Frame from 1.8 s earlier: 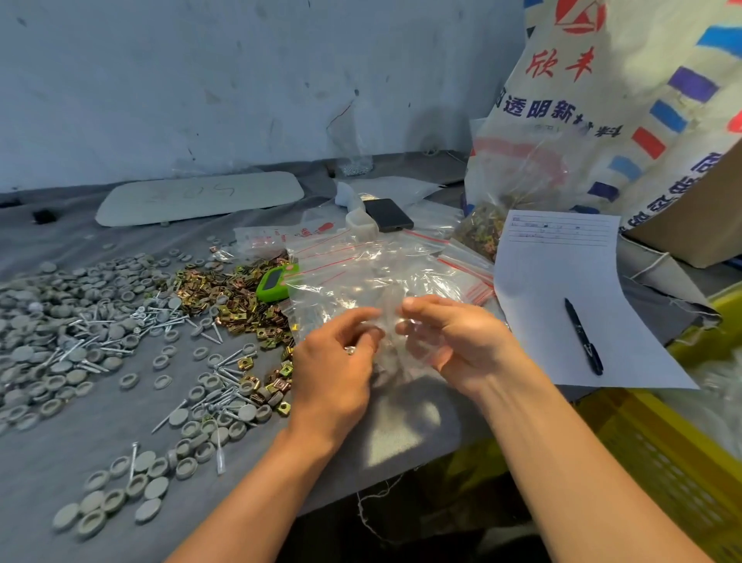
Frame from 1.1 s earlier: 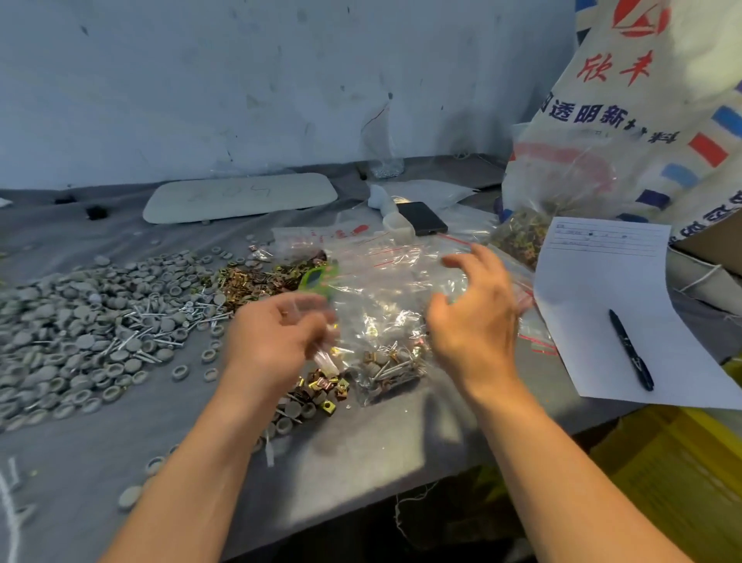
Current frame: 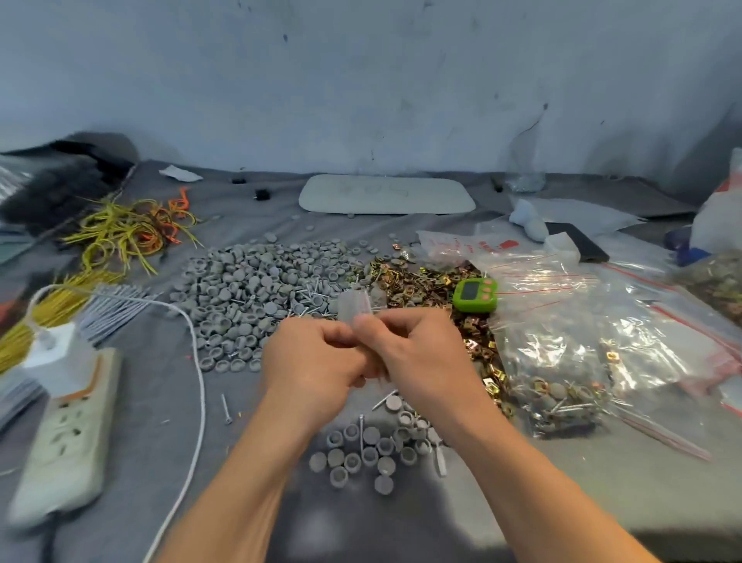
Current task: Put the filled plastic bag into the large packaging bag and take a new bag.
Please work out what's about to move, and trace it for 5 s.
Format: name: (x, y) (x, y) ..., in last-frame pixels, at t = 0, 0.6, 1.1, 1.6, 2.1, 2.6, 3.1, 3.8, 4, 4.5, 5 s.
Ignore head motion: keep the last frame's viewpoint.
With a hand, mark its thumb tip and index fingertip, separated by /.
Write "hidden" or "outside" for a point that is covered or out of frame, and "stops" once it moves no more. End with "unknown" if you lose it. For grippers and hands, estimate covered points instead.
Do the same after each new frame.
small clear zip bag with red seal: (355, 311) (303, 378) (295, 350) (289, 347) (305, 300) (293, 295) (277, 284) (240, 336) (237, 336) (266, 357) (275, 339)
left hand: (377, 358)/(385, 355) (312, 360)/(283, 370) (303, 350)/(299, 363) (253, 324)/(245, 334) (290, 328)/(304, 315) (316, 340)/(321, 335) (334, 376)/(351, 298) (257, 361)/(231, 303) (256, 363)/(236, 317) (287, 379)/(268, 334) (295, 354)/(287, 318)
right hand: (355, 320)/(357, 350) (298, 326)/(310, 376) (305, 334)/(294, 376) (320, 330)/(333, 370) (303, 349)/(282, 364) (303, 324)/(295, 308) (322, 338)/(301, 324) (322, 342)/(287, 325) (323, 351)/(293, 345) (302, 329)/(297, 324) (277, 319)/(255, 314)

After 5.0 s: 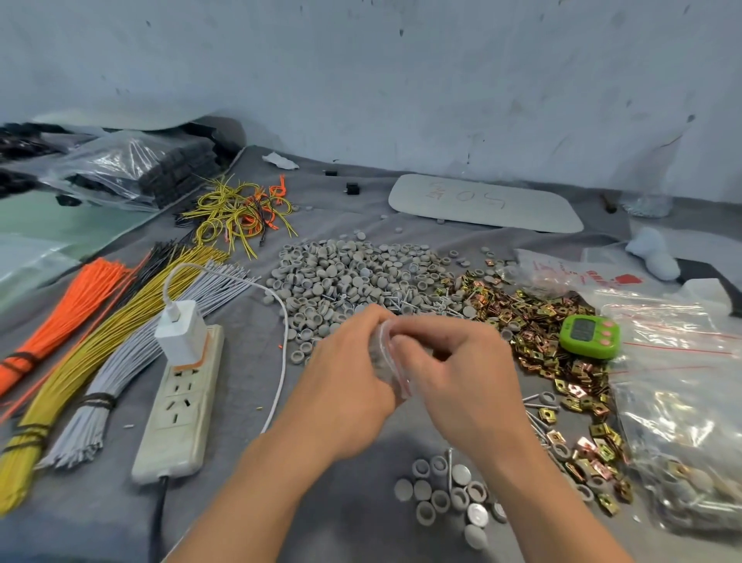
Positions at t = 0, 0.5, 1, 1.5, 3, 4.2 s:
small clear zip bag with red seal: (390, 358) (335, 306) (368, 344) (393, 358) (386, 342) (354, 309)
left hand: (407, 377)/(406, 338) (366, 327)/(352, 288) (392, 357)/(371, 332) (413, 381)/(403, 346) (404, 356)/(397, 326) (364, 317)/(352, 299)
right hand: (398, 339)/(380, 331) (378, 381)/(358, 348) (396, 349)/(393, 352) (385, 345)/(365, 349) (389, 336)/(384, 328) (360, 400)/(345, 350)

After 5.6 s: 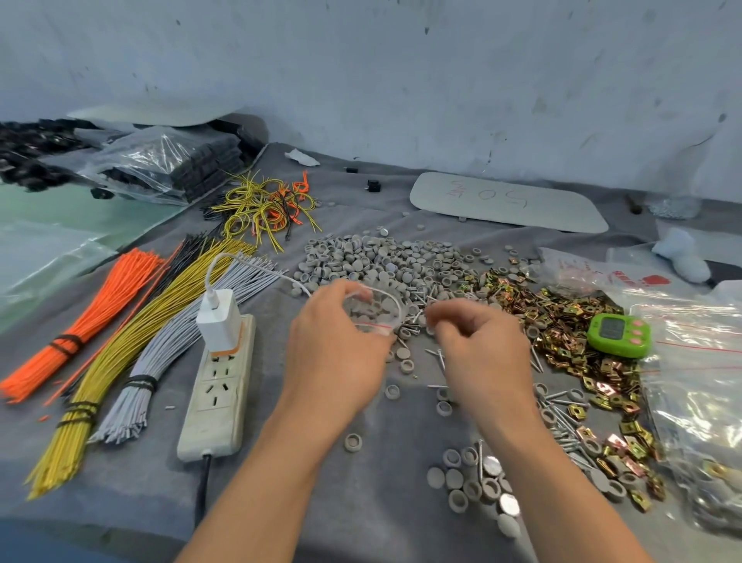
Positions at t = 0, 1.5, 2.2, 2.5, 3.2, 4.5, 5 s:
small clear zip bag with red seal: (372, 313) (400, 332) (369, 311) (393, 329) (421, 333) (462, 349) (390, 310)
left hand: (383, 323)/(370, 294) (410, 358)/(406, 318) (381, 322)/(363, 299) (401, 337)/(385, 314) (437, 365)/(420, 321) (487, 403)/(481, 295) (403, 340)/(405, 294)
right hand: (440, 321)/(417, 305) (418, 315)/(416, 291) (419, 406)/(400, 399) (419, 321)/(414, 311) (415, 327)/(420, 363) (444, 323)/(432, 344) (441, 365)/(448, 366)

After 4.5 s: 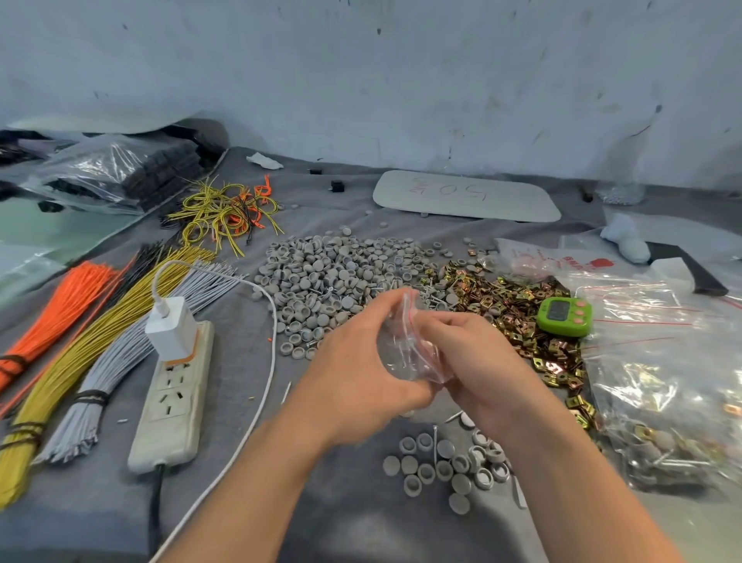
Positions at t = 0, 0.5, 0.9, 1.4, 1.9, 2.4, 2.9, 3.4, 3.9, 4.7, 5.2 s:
small clear zip bag with red seal: (413, 342) (344, 310) (380, 350) (375, 338) (342, 329) (339, 321) (375, 337) (361, 322) (342, 318) (367, 349) (346, 326)
silver screw: hidden (406, 388) (406, 388) (406, 388) (406, 388) (422, 389) (403, 320) hidden hidden hidden hidden
left hand: (435, 392)/(428, 289) (359, 338)/(357, 293) (388, 375)/(389, 331) (387, 359)/(389, 326) (360, 328)/(363, 308) (363, 319)/(364, 302) (395, 358)/(382, 325) (382, 342)/(376, 312) (365, 337)/(357, 304) (378, 372)/(377, 341) (366, 348)/(370, 316)
right hand: (395, 319)/(386, 340) (403, 360)/(411, 361) (426, 325)/(418, 330) (409, 305)/(399, 307) (437, 389)/(412, 385) (445, 385)/(433, 384) (393, 331)/(392, 332) (432, 320)/(427, 315) (419, 371)/(406, 365) (385, 349)/(387, 363) (436, 356)/(414, 337)

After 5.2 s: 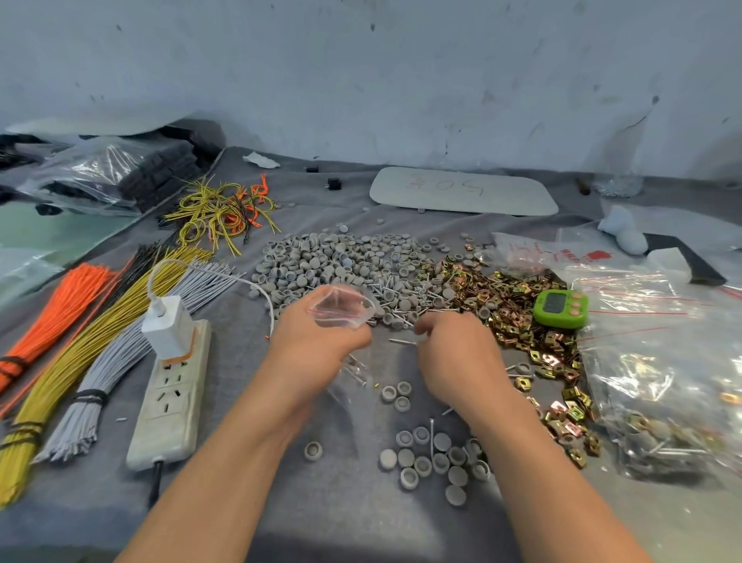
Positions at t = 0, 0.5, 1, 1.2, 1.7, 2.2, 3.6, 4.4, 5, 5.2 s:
small clear zip bag with red seal: (343, 319) (361, 333) (363, 353) (371, 341) (383, 328) (395, 330) (411, 347) (377, 314) (384, 320) (380, 321)
silver screw: (403, 341) (394, 310) (354, 323) hidden hidden hidden hidden hidden hidden hidden
silver screw: (448, 411) (448, 411) (448, 411) (448, 411) (448, 411) (448, 411) (448, 411) (448, 411) (429, 427) (416, 420)
left hand: (364, 341)/(366, 309) (371, 353)/(372, 322) (381, 370)/(386, 325) (385, 365)/(389, 322) (399, 354)/(400, 316) (412, 355)/(414, 316) (433, 373)/(440, 327) (407, 330)/(399, 294) (403, 339)/(404, 303) (398, 340)/(401, 305)
right hand: (434, 348)/(413, 330) (409, 312)/(405, 323) (378, 328)/(361, 325) (427, 295)/(415, 288) (486, 370)/(465, 362) (488, 368)/(481, 372) (424, 335)/(406, 330) (467, 402)/(449, 399) (440, 399)/(440, 403) (436, 414)/(428, 417)

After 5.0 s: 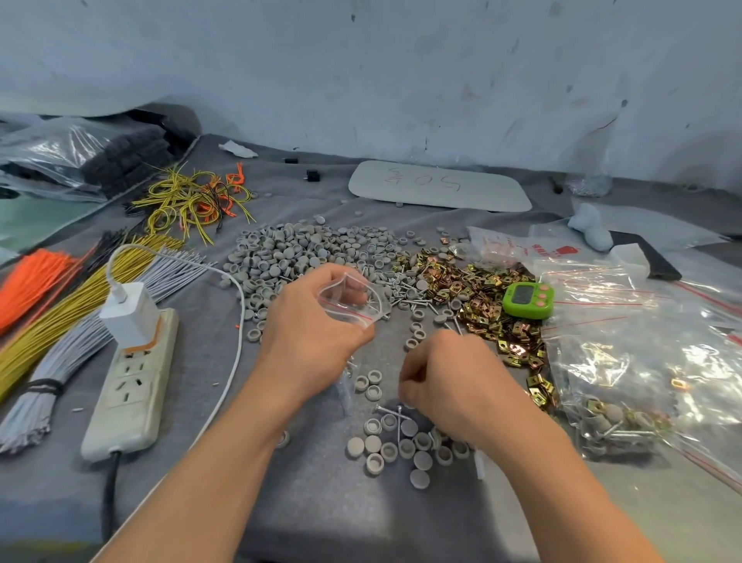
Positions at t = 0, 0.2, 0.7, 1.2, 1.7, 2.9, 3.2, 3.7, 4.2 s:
small clear zip bag with red seal: (350, 308) (346, 309) (370, 321) (363, 328) (421, 298) (431, 312) (382, 323) (380, 321) (403, 336)
silver screw: (392, 412) (380, 405) (377, 315) hidden hidden hidden hidden hidden hidden
left hand: (369, 327)/(370, 291) (364, 328)/(367, 293) (393, 347)/(391, 303) (402, 323)/(369, 275) (304, 254)/(322, 256) (393, 345)/(400, 320) (323, 348)/(364, 312) (398, 396)/(374, 264) (421, 374)/(416, 323)
right hand: (406, 386)/(405, 390) (401, 400)/(394, 404) (384, 310)/(374, 300) (360, 368)/(366, 341) (421, 308)/(415, 327) (442, 299)/(433, 301) (410, 324)/(410, 300) (386, 310)/(378, 335) (401, 323)/(406, 355)

